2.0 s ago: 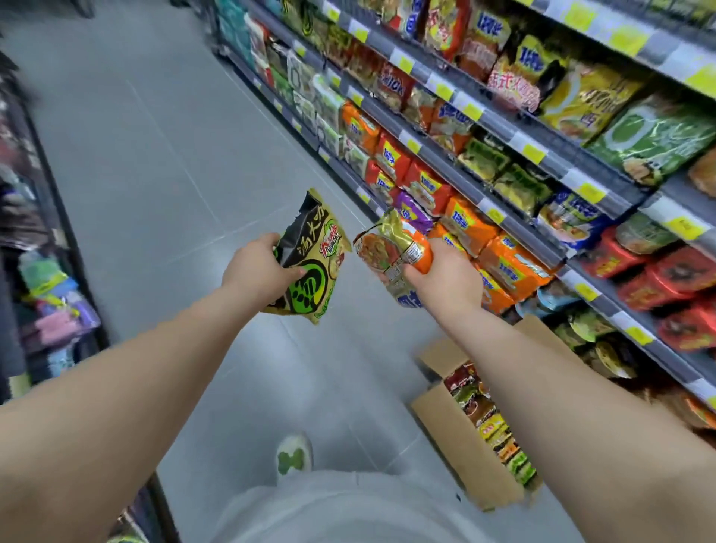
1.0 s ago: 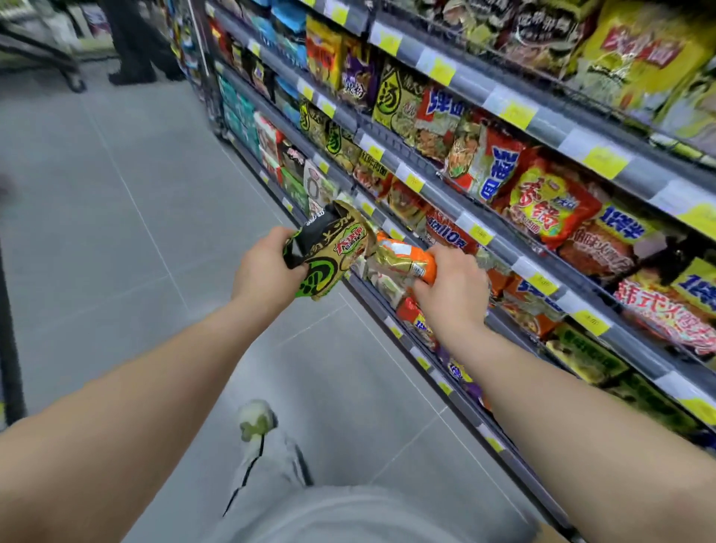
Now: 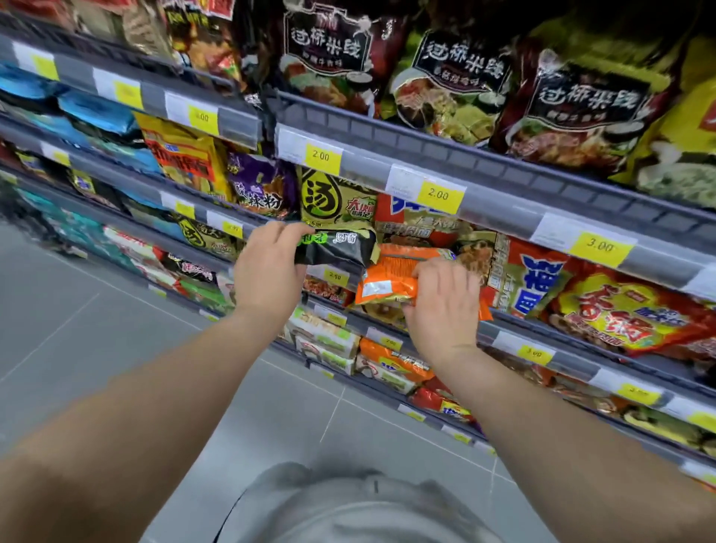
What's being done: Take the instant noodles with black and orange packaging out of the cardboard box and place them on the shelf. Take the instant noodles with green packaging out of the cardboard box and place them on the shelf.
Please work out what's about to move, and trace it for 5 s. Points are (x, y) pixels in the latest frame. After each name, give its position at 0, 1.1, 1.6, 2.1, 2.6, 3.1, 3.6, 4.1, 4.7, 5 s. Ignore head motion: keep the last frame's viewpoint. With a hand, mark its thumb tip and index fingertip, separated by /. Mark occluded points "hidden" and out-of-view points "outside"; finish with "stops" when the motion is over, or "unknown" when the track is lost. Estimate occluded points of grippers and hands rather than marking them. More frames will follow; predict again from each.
black and green noodle packet: (336, 249) (281, 221) (298, 192) (300, 190) (301, 213) hidden hidden hidden hidden hidden
orange noodle packet with blue lettering: (405, 278) (374, 263) (386, 226) (384, 224) (385, 240) hidden hidden hidden hidden hidden
left hand: (293, 261)/(304, 227) (287, 252)/(302, 255) (322, 249)/(340, 213) (315, 252)/(329, 228) (386, 348)/(412, 323) outside unknown
right hand: (413, 313)/(423, 277) (369, 291)/(384, 297) (368, 254)/(394, 227) (371, 259)/(396, 234) (436, 380)/(458, 358) outside unknown

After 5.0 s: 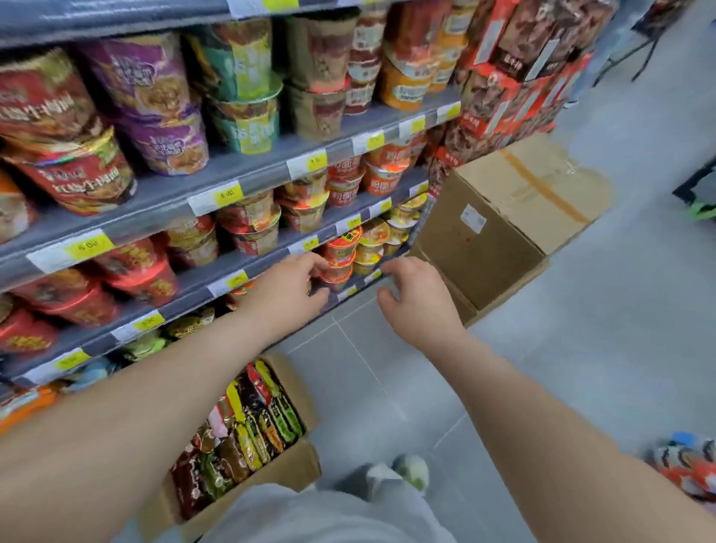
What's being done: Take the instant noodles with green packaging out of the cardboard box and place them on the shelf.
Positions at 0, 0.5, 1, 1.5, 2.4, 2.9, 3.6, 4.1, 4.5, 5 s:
green noodle packet with black top: (280, 419) (280, 419) (280, 419) (280, 419) (278, 418) (270, 418) (233, 410) (229, 416) outside hidden
green noodle packet with black top: (291, 414) (291, 414) (291, 414) (291, 414) (294, 419) (287, 409) (254, 359) (247, 333) (146, 487) outside
left hand: (330, 285)/(330, 262) (254, 316)/(231, 303) (228, 416)/(209, 421) (274, 428)/(267, 430) (291, 423)/(277, 431) (279, 429)/(263, 436) (241, 421)/(220, 432) (221, 451)/(197, 452) outside unknown
right hand: (385, 285)/(383, 272) (290, 265)/(272, 258) (242, 357)/(231, 354) (281, 397)/(274, 402) (284, 403)/(283, 404) (275, 398)/(274, 399) (252, 341)/(255, 339) (242, 294)/(244, 301) (137, 403)/(140, 409) outside

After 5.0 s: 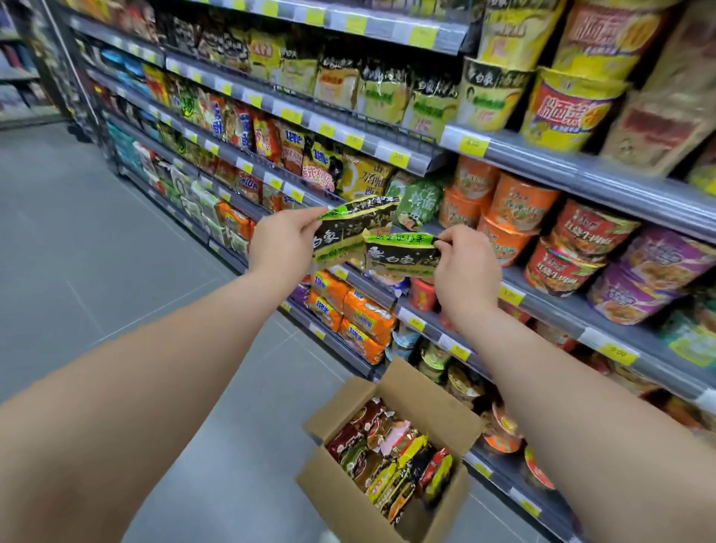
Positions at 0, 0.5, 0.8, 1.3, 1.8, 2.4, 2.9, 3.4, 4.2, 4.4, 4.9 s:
green noodle packet with black top: (350, 231) (335, 100) (331, 75) (347, 69) (349, 71) (348, 77) (362, 81) (359, 80) hidden hidden hidden
green noodle packet with black top: (402, 256) (372, 117) (361, 93) (374, 81) (391, 83) (387, 97) (410, 93) (411, 91) hidden hidden hidden
left hand: (313, 217)/(322, 205) (305, 92)/(314, 82) (308, 68)/(321, 59) (329, 61)/(343, 50) (335, 56)/(347, 50) (334, 70)/(344, 65) (359, 108)/(365, 84) (349, 109)/(360, 95) (320, 273)/(340, 270) (332, 345)/(358, 344) (491, 420)/(513, 416)
right hand: (449, 237)/(443, 240) (419, 117)/(415, 120) (406, 102)/(401, 97) (410, 99)/(403, 86) (420, 88)/(420, 84) (405, 102)/(411, 103) (391, 112)/(409, 103) (383, 116)/(403, 108) (330, 320)/(345, 318) (331, 415)/(354, 417) (503, 482)/(520, 478)

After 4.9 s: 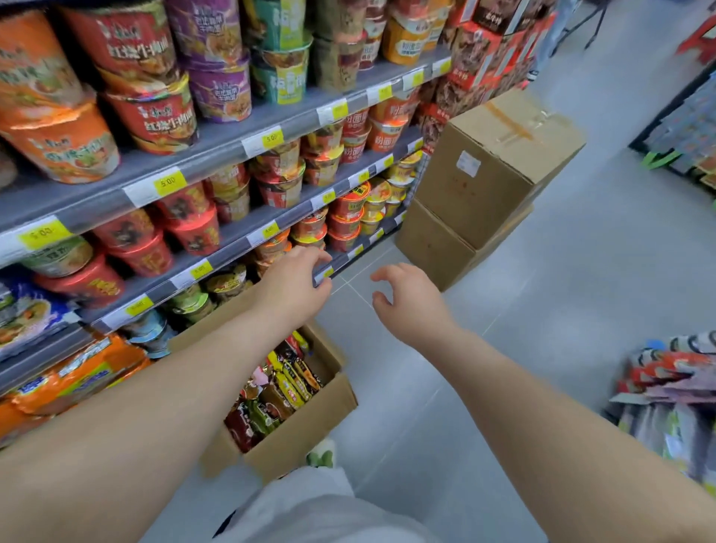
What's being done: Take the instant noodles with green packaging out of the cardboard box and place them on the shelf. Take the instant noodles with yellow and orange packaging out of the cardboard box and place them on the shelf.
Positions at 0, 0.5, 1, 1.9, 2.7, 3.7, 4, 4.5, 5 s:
yellow noodle packet with black top: hidden (305, 347) (305, 347) (305, 347) (306, 354) (267, 326) (271, 295) (350, 307) outside
orange noodle packet with black top: hidden (320, 307) (320, 307) (320, 307) (326, 332) (283, 269) (310, 204) (423, 209) outside
left hand: (327, 273)/(327, 252) (272, 220)/(263, 209) (254, 298)/(239, 298) (306, 377)/(293, 379) (302, 383)/(293, 386) (272, 376)/(251, 381) (263, 357)/(240, 363) (297, 363)/(263, 377) outside
right hand: (379, 287)/(374, 272) (313, 204)/(310, 201) (276, 241)/(263, 247) (312, 353)/(300, 359) (309, 362)/(306, 367) (282, 316)/(279, 307) (281, 281)/(279, 268) (315, 260)/(306, 248) (148, 419)/(159, 398)

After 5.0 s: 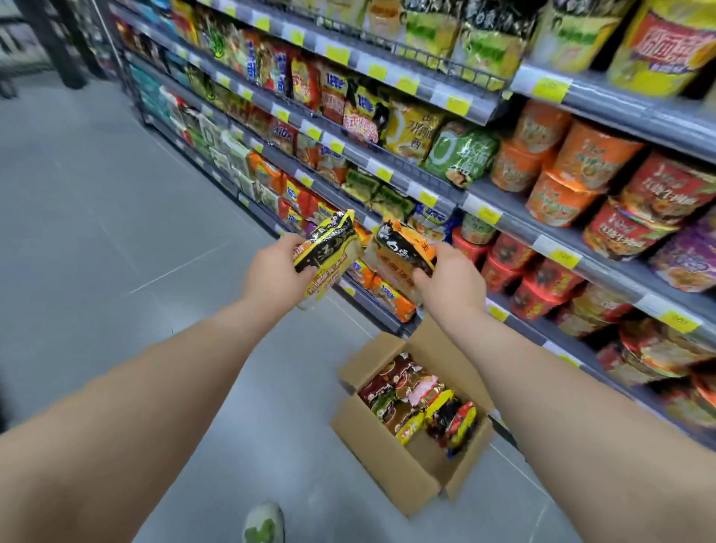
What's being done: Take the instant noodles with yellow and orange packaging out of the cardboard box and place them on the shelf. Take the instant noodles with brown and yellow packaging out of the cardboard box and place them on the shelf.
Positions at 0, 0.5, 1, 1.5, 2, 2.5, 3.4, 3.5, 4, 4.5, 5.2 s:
yellow noodle packet with black top: (329, 253) (256, 93) outside outside outside outside outside outside hidden hidden hidden
orange noodle packet with black top: (399, 256) (325, 105) (310, 20) outside outside outside outside outside hidden hidden hidden
left hand: (313, 264)/(303, 241) (251, 112)/(247, 93) (258, 15)/outside outside outside (322, 10)/(329, 2) (317, 38)/(332, 24) (314, 54)/(329, 43) (298, 165)/(320, 161) (352, 318)/(383, 321) (666, 496)/(701, 498)
right hand: (420, 265)/(432, 265) (361, 137)/(368, 114) (344, 53)/(344, 32) (347, 29)/(351, 2) (367, 3)/outside (350, 21)/(361, 12) (330, 44)/(345, 40) (321, 61)/(338, 59) (281, 193)/(302, 197) (326, 372)/(355, 382) outside

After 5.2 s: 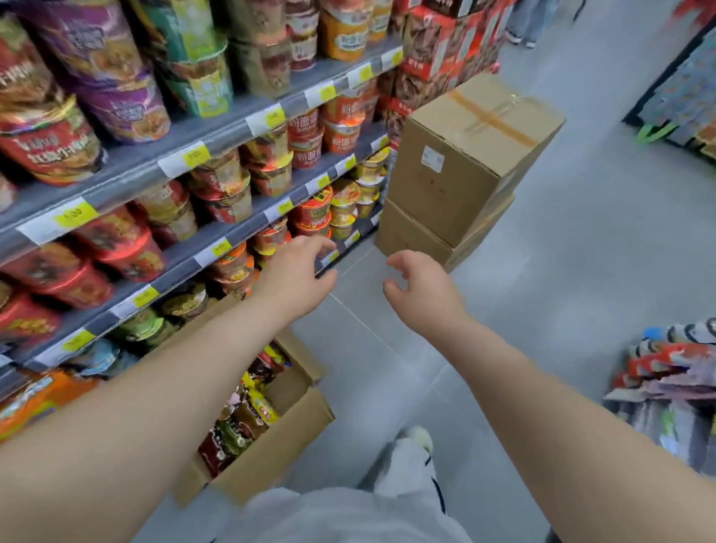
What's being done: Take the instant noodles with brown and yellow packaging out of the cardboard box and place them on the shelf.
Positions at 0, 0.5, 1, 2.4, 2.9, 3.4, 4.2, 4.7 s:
brown noodle packet: (251, 416) (251, 416) (251, 416) (251, 416) (248, 408) (240, 410) (210, 397) (224, 383)
yellow noodle packet with red label: (262, 405) (262, 405) (262, 405) (262, 405) (280, 402) (268, 403) (222, 338) (231, 310)
left hand: (334, 267)/(335, 242) (284, 231)/(270, 213) (215, 247)/(191, 240) (262, 421)/(247, 422) (262, 416)/(243, 426) (250, 412)/(235, 422) (221, 394)/(199, 418) (237, 371)/(208, 411)
right hand: (392, 274)/(389, 255) (335, 198)/(324, 190) (247, 202)/(233, 202) (274, 389)/(257, 406) (269, 392)/(272, 394) (260, 388)/(256, 398) (222, 333)/(215, 322) (229, 305)/(220, 297)

